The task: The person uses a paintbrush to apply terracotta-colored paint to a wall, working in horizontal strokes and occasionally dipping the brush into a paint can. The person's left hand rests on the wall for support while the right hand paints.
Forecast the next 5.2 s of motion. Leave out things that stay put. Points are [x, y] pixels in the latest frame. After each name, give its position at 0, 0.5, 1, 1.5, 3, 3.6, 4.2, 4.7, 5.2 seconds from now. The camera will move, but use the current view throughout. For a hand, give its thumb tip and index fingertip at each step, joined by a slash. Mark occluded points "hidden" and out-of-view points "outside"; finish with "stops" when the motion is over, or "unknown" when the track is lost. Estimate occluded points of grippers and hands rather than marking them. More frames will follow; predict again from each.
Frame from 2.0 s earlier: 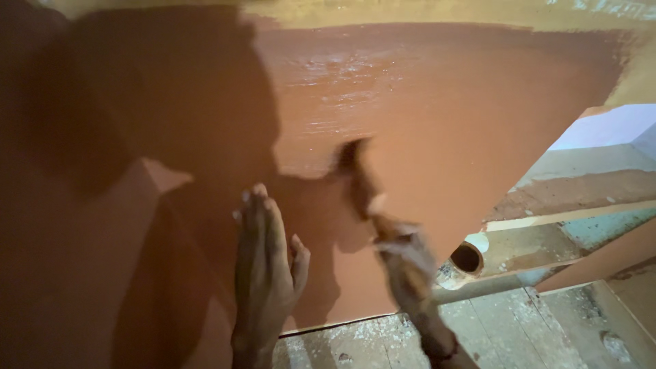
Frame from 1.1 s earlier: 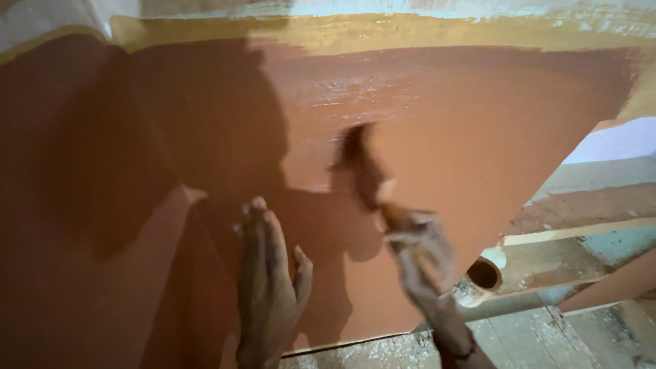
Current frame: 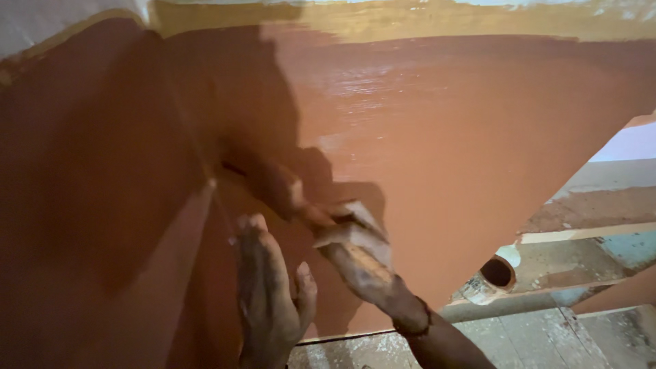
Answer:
wooden-handled paintbrush: [299, 208] [507, 206] [313, 262] [464, 230] [403, 240] [575, 239] [371, 222] [577, 209] [388, 186]
left hand: [301, 263]/[264, 230] [300, 244]/[262, 208] [307, 273]/[271, 241] [300, 252]/[262, 223] [354, 256]/[330, 217] [357, 253]/[333, 214] [350, 257]/[323, 224] [355, 255]/[329, 217] [346, 260]/[319, 226]
right hand: [342, 239]/[339, 230] [496, 238]/[494, 242] [341, 296]/[342, 291] [465, 262]/[463, 260] [424, 281]/[420, 273] [558, 261]/[558, 265] [392, 264]/[393, 262] [565, 229]/[566, 232] [413, 237]/[414, 229]

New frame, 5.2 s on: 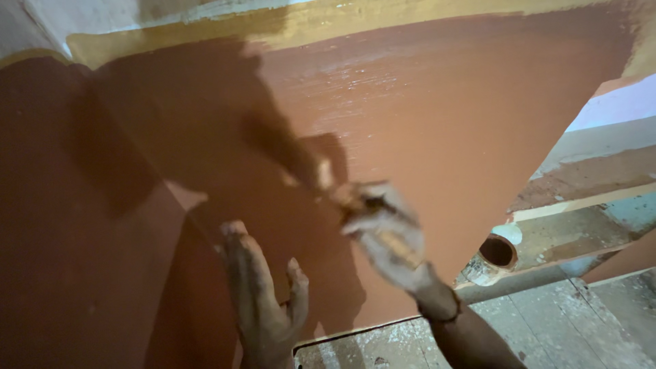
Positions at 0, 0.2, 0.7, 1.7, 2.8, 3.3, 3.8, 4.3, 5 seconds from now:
wooden-handled paintbrush: [324, 184] [440, 138] [440, 155] [399, 200] [414, 229] [466, 238] [439, 242] [463, 241] [420, 284]
left hand: [292, 264]/[246, 237] [296, 262]/[252, 233] [300, 264]/[253, 234] [294, 263]/[251, 234] [317, 265]/[283, 231] [330, 273]/[300, 238] [366, 275]/[344, 242] [395, 272]/[383, 239] [415, 277]/[402, 243]
right hand: [355, 231]/[354, 223] [464, 172]/[460, 168] [472, 218]/[471, 188] [418, 246]/[414, 227] [428, 273]/[424, 256] [472, 265]/[472, 260] [440, 273]/[436, 267] [482, 269]/[480, 270] [438, 319]/[436, 314]

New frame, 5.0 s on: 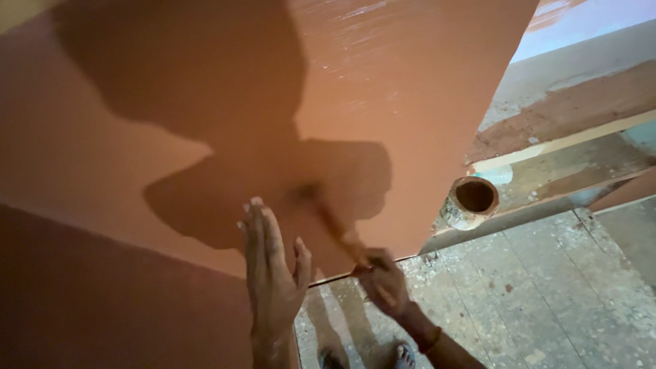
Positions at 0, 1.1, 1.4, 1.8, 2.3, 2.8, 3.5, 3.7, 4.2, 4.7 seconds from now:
wooden-handled paintbrush: [348, 241] [351, 241] [441, 195] [478, 183] [309, 219] [507, 164] [400, 163] [515, 157] [287, 199] [510, 121]
left hand: [298, 240]/[264, 208] [314, 244]/[276, 215] [306, 244]/[267, 213] [282, 238]/[237, 209] [237, 240]/[175, 212] [230, 244]/[167, 214] [220, 248]/[156, 221] [221, 248]/[156, 217] [217, 250]/[149, 224] [218, 244]/[152, 215]
right hand: [363, 274]/[362, 270] [364, 272]/[363, 270] [458, 217]/[457, 235] [469, 212]/[466, 210] [348, 273]/[337, 246] [495, 188]/[497, 187] [412, 208]/[412, 204] [498, 193]/[500, 191] [309, 246]/[304, 245] [498, 167]/[504, 160]

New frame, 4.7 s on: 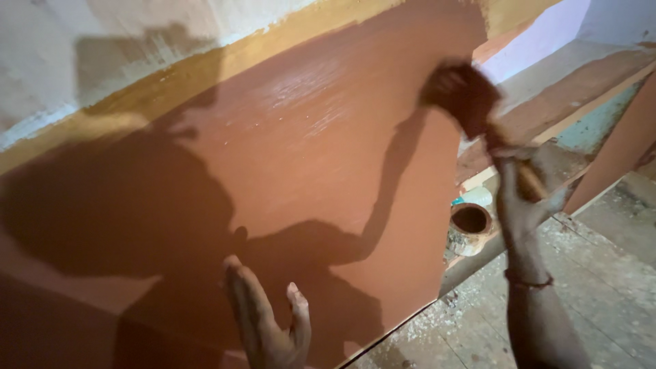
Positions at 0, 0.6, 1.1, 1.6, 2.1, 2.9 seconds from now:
wooden-handled paintbrush: [489, 129] [260, 241] [490, 87] [311, 220] [415, 169] [334, 261]
left hand: [292, 286]/[240, 266] [279, 293]/[222, 283] [270, 284]/[219, 267] [273, 294]/[217, 280] [261, 296]/[208, 280] [257, 302]/[201, 288]
right hand: [493, 165]/[496, 158] [304, 280]/[298, 277] [503, 121]/[502, 117] [350, 251]/[344, 236] [427, 208]/[429, 204] [371, 281]/[365, 275]

